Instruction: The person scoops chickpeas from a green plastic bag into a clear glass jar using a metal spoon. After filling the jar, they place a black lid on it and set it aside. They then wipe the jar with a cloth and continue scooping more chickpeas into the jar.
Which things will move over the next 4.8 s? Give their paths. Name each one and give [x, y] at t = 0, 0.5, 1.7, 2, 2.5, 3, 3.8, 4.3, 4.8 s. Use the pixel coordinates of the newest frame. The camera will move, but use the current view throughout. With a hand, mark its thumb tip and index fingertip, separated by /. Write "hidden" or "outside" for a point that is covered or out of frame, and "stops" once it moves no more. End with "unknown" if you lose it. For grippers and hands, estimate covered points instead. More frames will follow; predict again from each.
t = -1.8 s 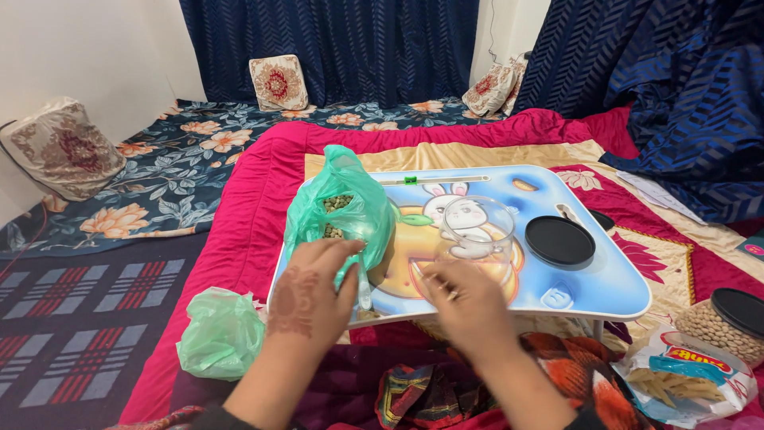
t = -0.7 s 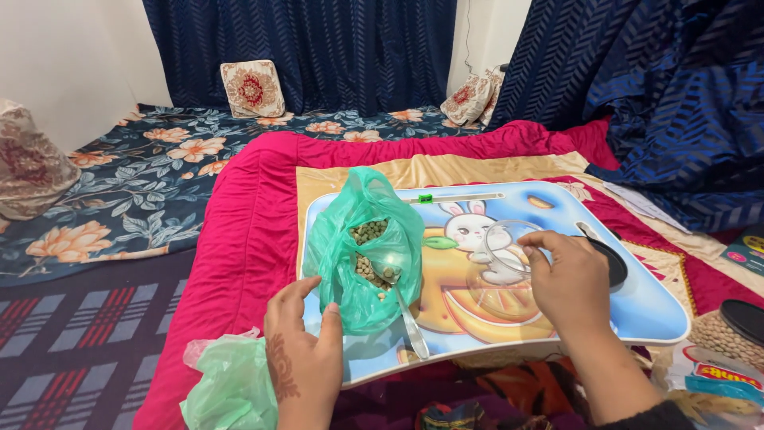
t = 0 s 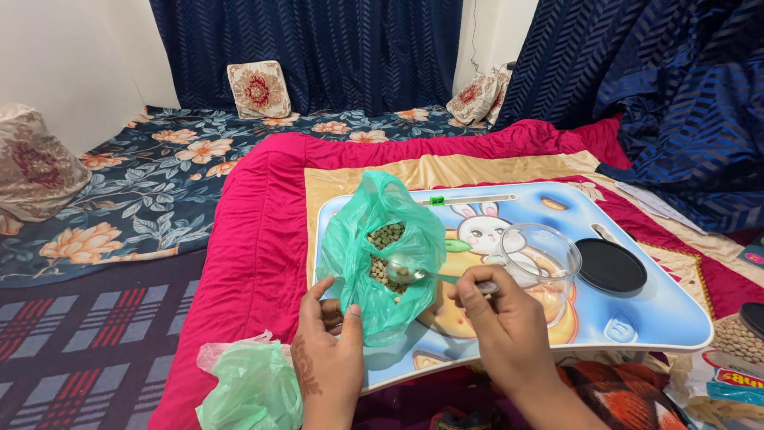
metal spoon: [439, 277] [462, 230] [439, 279] [431, 286] [437, 284] [459, 269] [616, 242] [625, 249] [641, 241]
left hand: [353, 309]/[332, 279] [345, 308]/[325, 276] [355, 318]/[340, 289] [363, 319]/[346, 288] [368, 319]/[349, 286] [368, 318]/[342, 283] [359, 318]/[337, 288] stops
right hand: [462, 285]/[457, 293] [486, 247]/[472, 242] [467, 308]/[453, 301] [465, 298]/[451, 299] [480, 287]/[471, 289] [514, 274]/[503, 273] [701, 240]/[684, 240] [704, 243]/[687, 243] [725, 239]/[703, 237]

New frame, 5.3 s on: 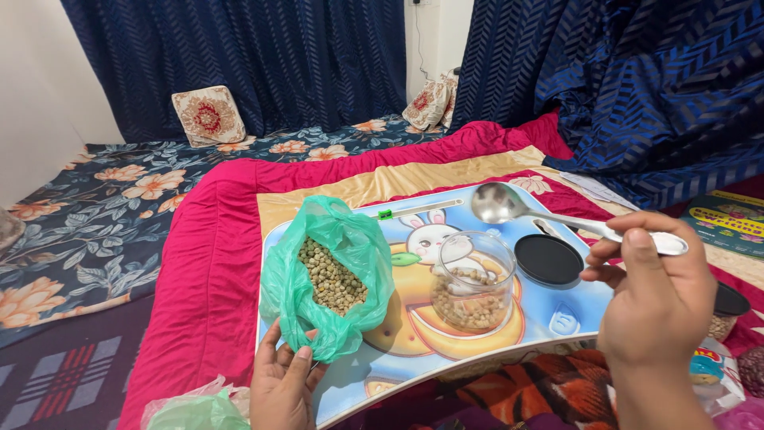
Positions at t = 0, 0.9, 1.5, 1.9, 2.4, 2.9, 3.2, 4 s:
metal spoon: [561, 219] [381, 307] [374, 308] [389, 291] [410, 276] [486, 242] [557, 234] [553, 235]
right hand: [632, 230]/[616, 226] [408, 322]/[399, 327] [411, 305]/[401, 311] [438, 288]/[428, 293] [474, 272]/[464, 274] [562, 239]/[548, 239] [639, 229]/[623, 230] [610, 232]/[588, 228]

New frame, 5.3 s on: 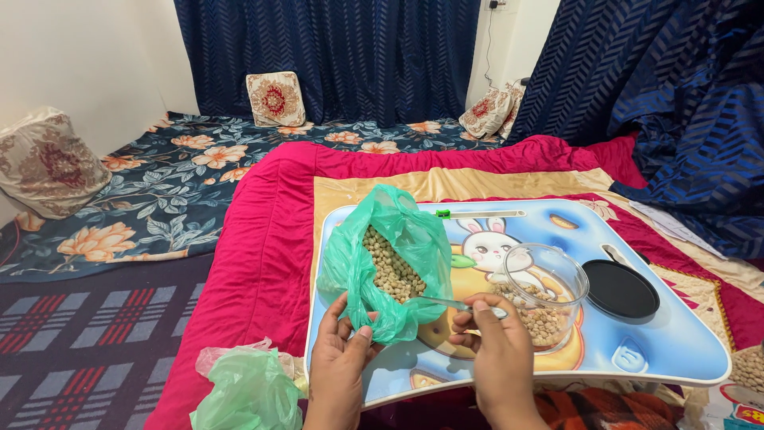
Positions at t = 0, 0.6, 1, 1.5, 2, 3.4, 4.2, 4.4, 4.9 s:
metal spoon: [437, 301] [450, 292] [459, 287] [548, 262] [647, 278] [435, 297] [434, 289] [441, 290] [453, 279]
right hand: [481, 303]/[468, 305] [506, 295]/[492, 297] [524, 292]/[508, 292] [639, 266]/[615, 267] [741, 271]/[708, 272] [474, 332]/[459, 323] [479, 287]/[467, 292] [490, 286]/[477, 290] [518, 279]/[505, 282]

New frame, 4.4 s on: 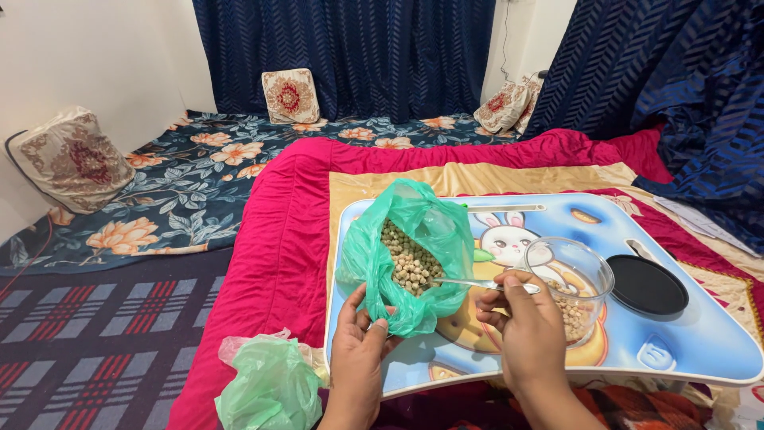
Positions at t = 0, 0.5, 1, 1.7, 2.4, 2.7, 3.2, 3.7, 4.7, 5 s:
metal spoon: [463, 282] [476, 271] [587, 243] [632, 263] [476, 273] [468, 267] [456, 263] [463, 273] [589, 243] [656, 261]
right hand: [514, 279]/[500, 283] [544, 272]/[529, 275] [680, 243]/[665, 245] [691, 247]/[665, 251] [522, 296]/[504, 289] [490, 297]/[470, 284] [488, 272]/[470, 272] [519, 270]/[504, 271] [688, 247]/[668, 246] [763, 264]/[740, 262]

